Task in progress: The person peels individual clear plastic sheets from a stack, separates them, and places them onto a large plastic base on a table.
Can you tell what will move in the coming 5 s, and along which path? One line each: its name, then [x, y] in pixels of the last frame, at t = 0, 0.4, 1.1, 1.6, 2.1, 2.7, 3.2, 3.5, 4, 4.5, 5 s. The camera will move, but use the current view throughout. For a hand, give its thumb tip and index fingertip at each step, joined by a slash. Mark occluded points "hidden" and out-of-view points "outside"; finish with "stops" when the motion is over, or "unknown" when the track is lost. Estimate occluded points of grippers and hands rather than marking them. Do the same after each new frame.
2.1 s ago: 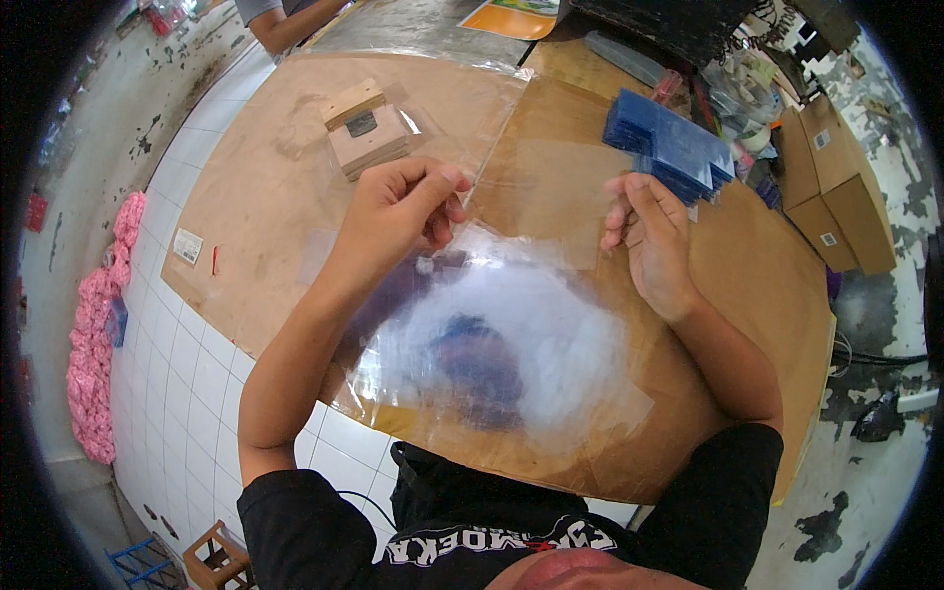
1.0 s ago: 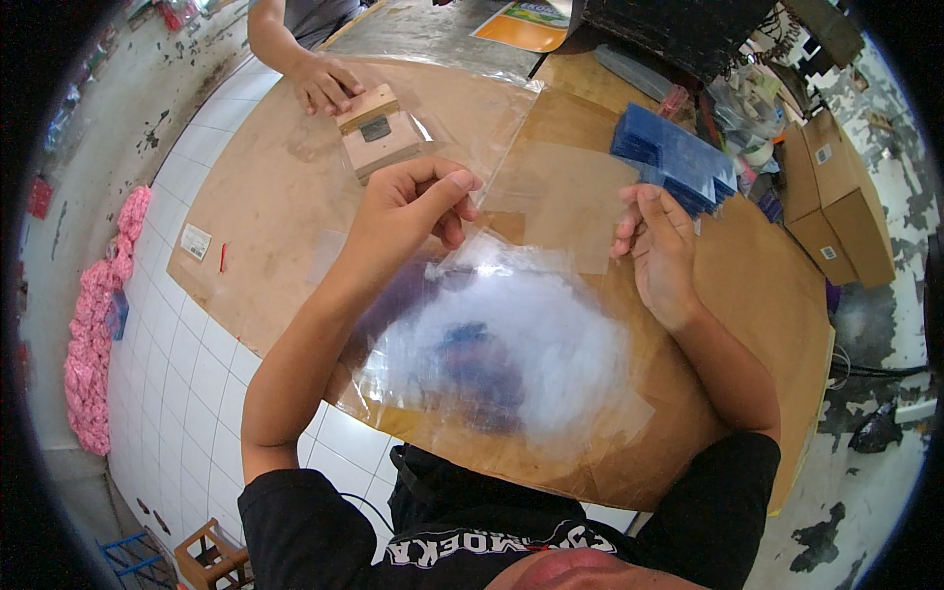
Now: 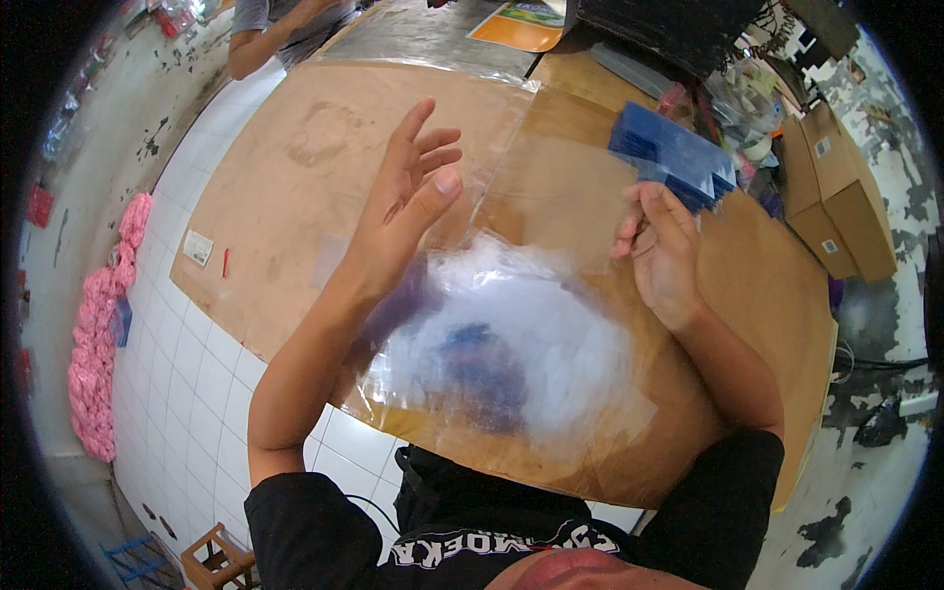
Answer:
clear plastic sheet: [556, 198] [548, 306] [550, 400] [591, 357] [564, 386] [564, 368] [539, 217] [548, 204] [556, 198] [558, 198] [547, 185]
left hand: [450, 168]/[429, 110] [513, 340]/[520, 345] [514, 437]/[533, 423] [528, 418]/[529, 407] [536, 411]/[565, 390] [542, 391]/[550, 378] [482, 193]/[491, 205] [486, 194]/[495, 206] [484, 191]/[495, 205] [481, 194]/[494, 202] [459, 166]/[471, 176]
right hand: [653, 188]/[627, 196] [694, 190]/[592, 197] [584, 389]/[527, 331] [580, 400]/[565, 337] [571, 422]/[567, 348] [581, 405]/[558, 310] [613, 219]/[581, 218] [617, 204]/[597, 211] [627, 196]/[610, 199] [632, 190]/[612, 191] [636, 180]/[618, 179]

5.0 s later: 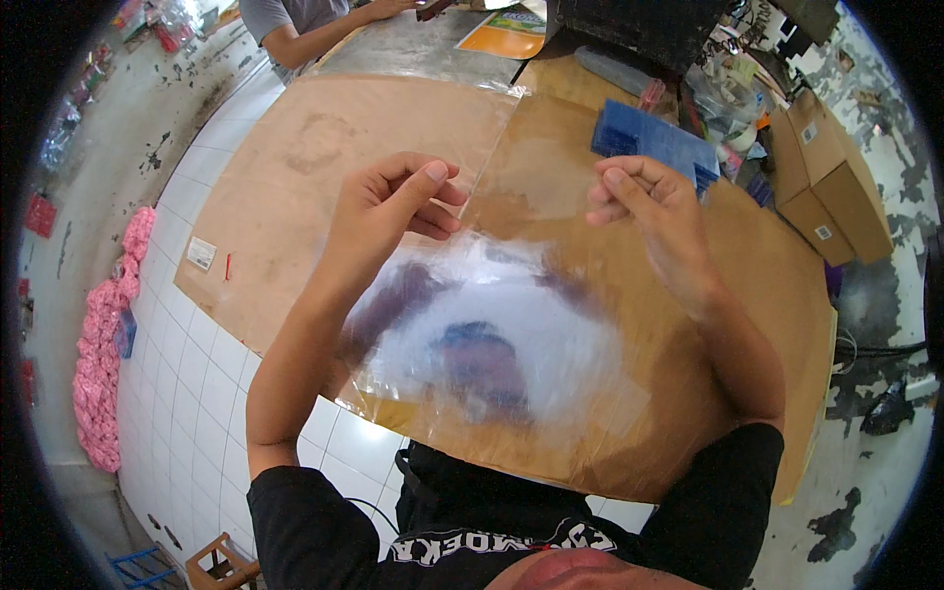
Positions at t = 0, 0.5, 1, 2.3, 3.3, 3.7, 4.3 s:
clear plastic sheet: [525, 180] [512, 212] [505, 208] [525, 219] [519, 220] [517, 220] [520, 208]
left hand: [439, 165]/[453, 175] [434, 197]/[441, 210] [426, 195]/[432, 209] [382, 506]/[398, 504] [389, 565]/[393, 558] [365, 538]/[376, 537] [471, 206]/[472, 154]
right hand: [612, 171]/[596, 172] [593, 191]/[580, 196] [588, 190]/[576, 198] [586, 207]/[573, 210] unknown

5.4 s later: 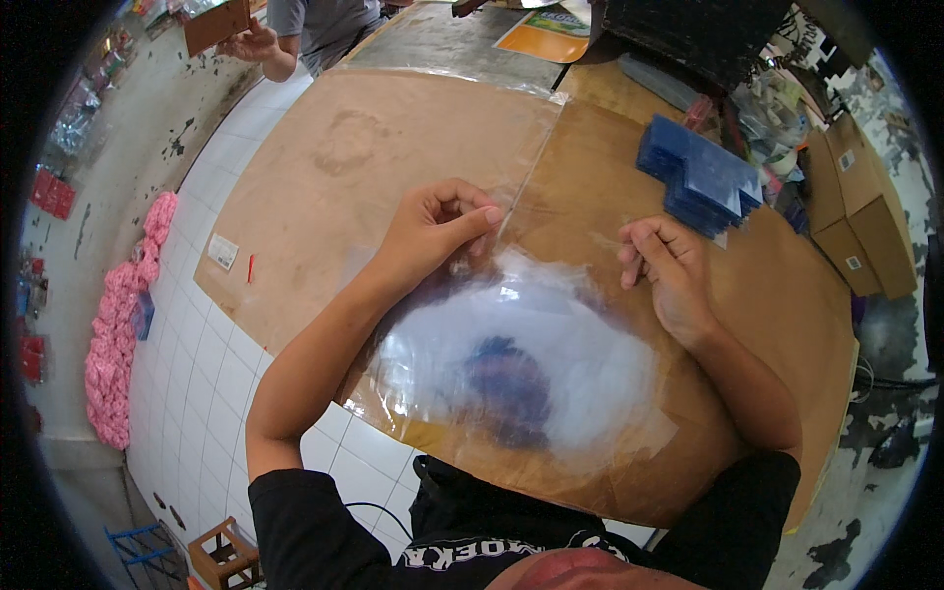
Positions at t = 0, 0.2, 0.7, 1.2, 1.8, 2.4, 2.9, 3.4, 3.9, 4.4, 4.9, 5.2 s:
clear plastic sheet: [561, 233] [560, 232] [561, 230] [469, 185] [387, 139] [383, 137] stops
left hand: [493, 213]/[492, 216] [492, 213]/[492, 215] [492, 210]/[490, 214] [391, 171]/[400, 183] [329, 147]/[336, 158] [323, 139]/[330, 156] [321, 147]/[325, 157] [321, 144]/[324, 155] [320, 146]/[323, 155] [313, 141]/[320, 153] [293, 141]/[298, 143] [463, 186]/[460, 173]
right hand: [641, 228]/[622, 236] [638, 231]/[622, 236] [639, 227]/[623, 233] [546, 173]/[547, 200] [428, 111]/[439, 118] [433, 102]/[440, 109] [433, 110]/[440, 108] [433, 108]/[441, 102] [434, 110]/[444, 98] [435, 103]/[443, 99] [456, 98]/[463, 99] [556, 301]/[548, 249]

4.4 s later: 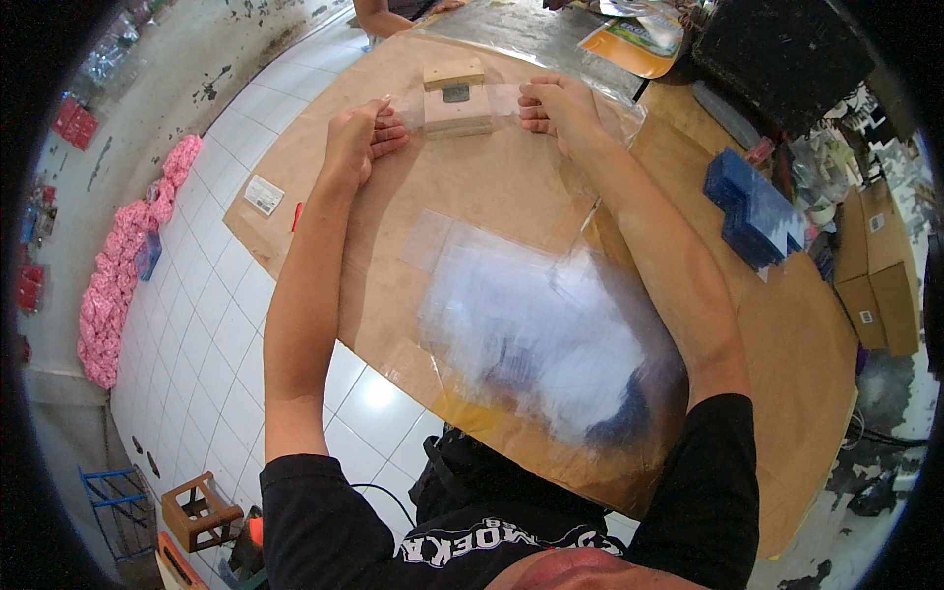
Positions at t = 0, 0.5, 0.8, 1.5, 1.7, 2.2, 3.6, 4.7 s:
left hand: [388, 96]/[390, 110] [372, 90]/[375, 94] [566, 175]/[563, 161] [601, 317]/[616, 268] [607, 313]/[623, 263] [610, 284]/[617, 270] [616, 250]/[625, 241] [633, 290]/[643, 265]
right hand: [523, 86]/[529, 84] [555, 87]/[558, 89] [630, 303]/[627, 252] [651, 319]/[648, 266] [655, 313]/[650, 280] [673, 294]/[674, 294] [634, 366]/[641, 320] [665, 314]/[663, 290]

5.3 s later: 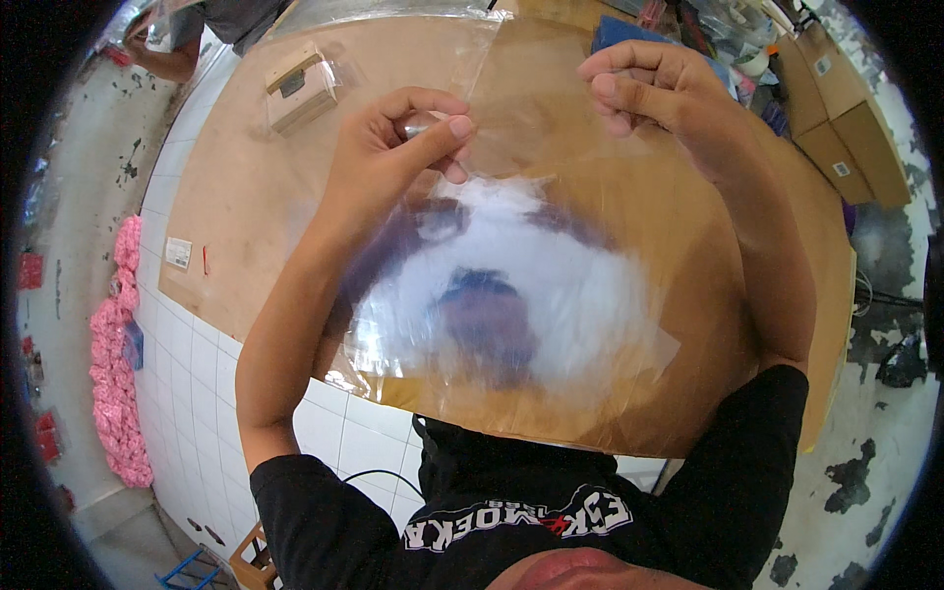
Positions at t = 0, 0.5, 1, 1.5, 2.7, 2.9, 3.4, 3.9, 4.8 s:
clear plastic sheet: [531, 125] [547, 73] [581, 70] [541, 103] [497, 88] [498, 95] [511, 107] [520, 82] [551, 148]
left hand: [462, 122]/[466, 114] [455, 123]/[449, 92] [464, 129]/[447, 93] [502, 180]/[491, 112] [445, 118]/[461, 134] [454, 124]/[468, 142] [481, 140]/[474, 113] [430, 104]/[427, 86] [517, 208]/[530, 142]
right hand: [603, 74]/[585, 78] [640, 51]/[623, 47] [654, 36]/[637, 33] [592, 77]/[579, 74] [597, 60]/[579, 58] [567, 93]/[558, 85] [557, 125]/[551, 125] [599, 67]/[585, 70] [586, 86]/[567, 97]

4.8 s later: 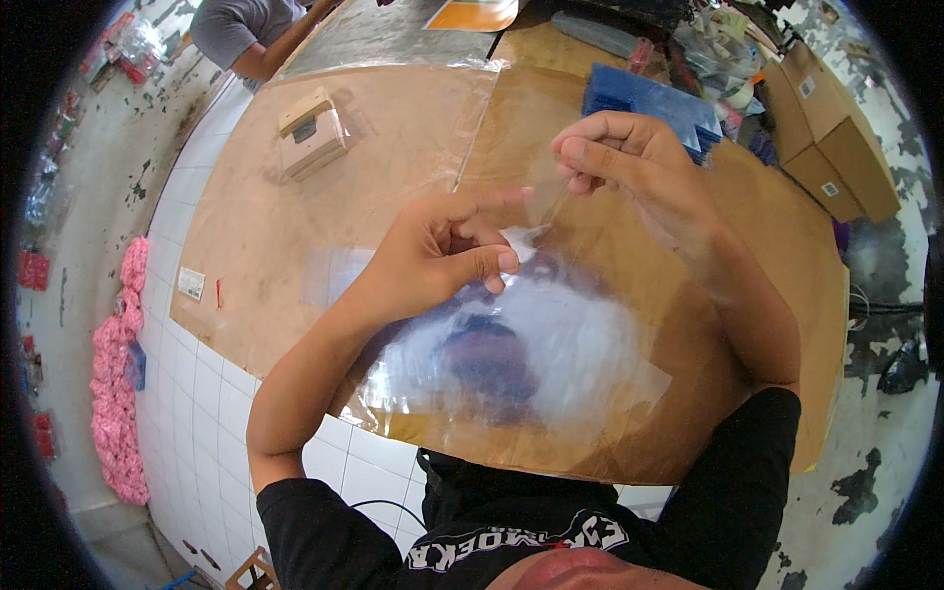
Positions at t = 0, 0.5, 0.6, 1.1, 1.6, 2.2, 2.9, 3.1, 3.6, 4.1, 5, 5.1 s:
clear plastic sheet: [543, 204] [540, 155] [531, 153] [511, 154] [511, 128] [524, 179] [509, 174] [508, 177] [507, 176] stops
left hand: [513, 260]/[525, 197] [474, 199]/[463, 158] [452, 177]/[435, 141] [405, 148]/[387, 122] [361, 133]/[379, 125] [457, 185]/[458, 175] [432, 164]/[437, 156] stops
right hand: [573, 145]/[557, 155] [610, 113]/[605, 110] [616, 110]/[610, 108] [617, 123]/[601, 123] [657, 85]/[638, 85] [601, 130]/[583, 141] [570, 159]/[558, 152] [565, 164]/[553, 161] [568, 162]/[555, 166] [571, 159]/[558, 161] [580, 152]/[563, 149] [580, 153]/[563, 150]

